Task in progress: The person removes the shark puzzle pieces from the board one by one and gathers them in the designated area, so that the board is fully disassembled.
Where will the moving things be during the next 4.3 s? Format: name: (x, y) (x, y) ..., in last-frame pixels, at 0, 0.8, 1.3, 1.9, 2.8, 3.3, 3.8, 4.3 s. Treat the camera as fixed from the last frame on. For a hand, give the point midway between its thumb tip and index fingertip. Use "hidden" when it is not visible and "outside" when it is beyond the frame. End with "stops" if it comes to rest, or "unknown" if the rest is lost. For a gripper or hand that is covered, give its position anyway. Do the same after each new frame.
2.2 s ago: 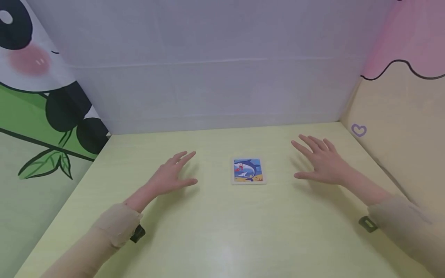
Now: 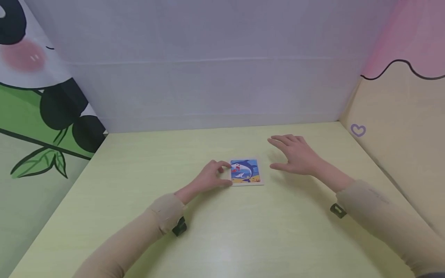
right hand: (263, 153) (246, 160) (244, 163) (243, 163) (242, 165) (242, 164) (243, 164) (252, 158)

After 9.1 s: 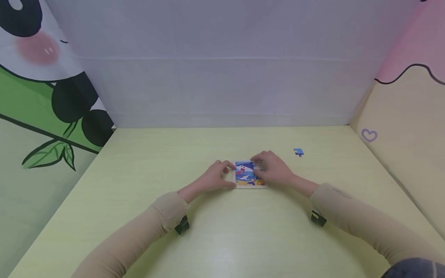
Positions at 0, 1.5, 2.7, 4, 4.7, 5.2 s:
dark blue edge puzzle piece: (248, 164) (249, 164) (265, 154) (284, 147) (284, 151) (284, 152)
right hand: (246, 166) (244, 164) (261, 153) (280, 147) (279, 151) (279, 151)

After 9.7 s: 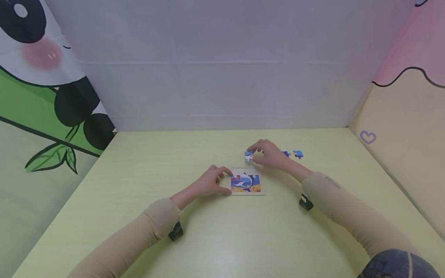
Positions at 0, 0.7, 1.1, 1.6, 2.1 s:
blue and white corner puzzle piece: (249, 155) (263, 148) (266, 153) stops
right hand: (244, 155) (257, 148) (261, 151) stops

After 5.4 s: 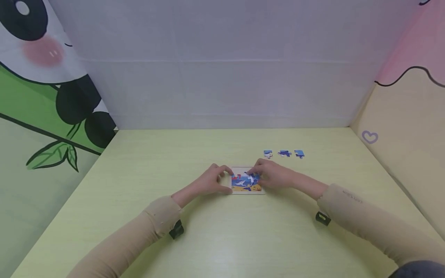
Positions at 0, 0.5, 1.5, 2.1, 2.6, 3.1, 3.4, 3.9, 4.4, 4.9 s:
blue and white edge puzzle piece: (254, 178) (255, 177) (262, 168) (282, 161) (296, 160) (304, 164) stops
right hand: (247, 178) (247, 179) (255, 169) (276, 161) (290, 160) (298, 164) (299, 166) stops

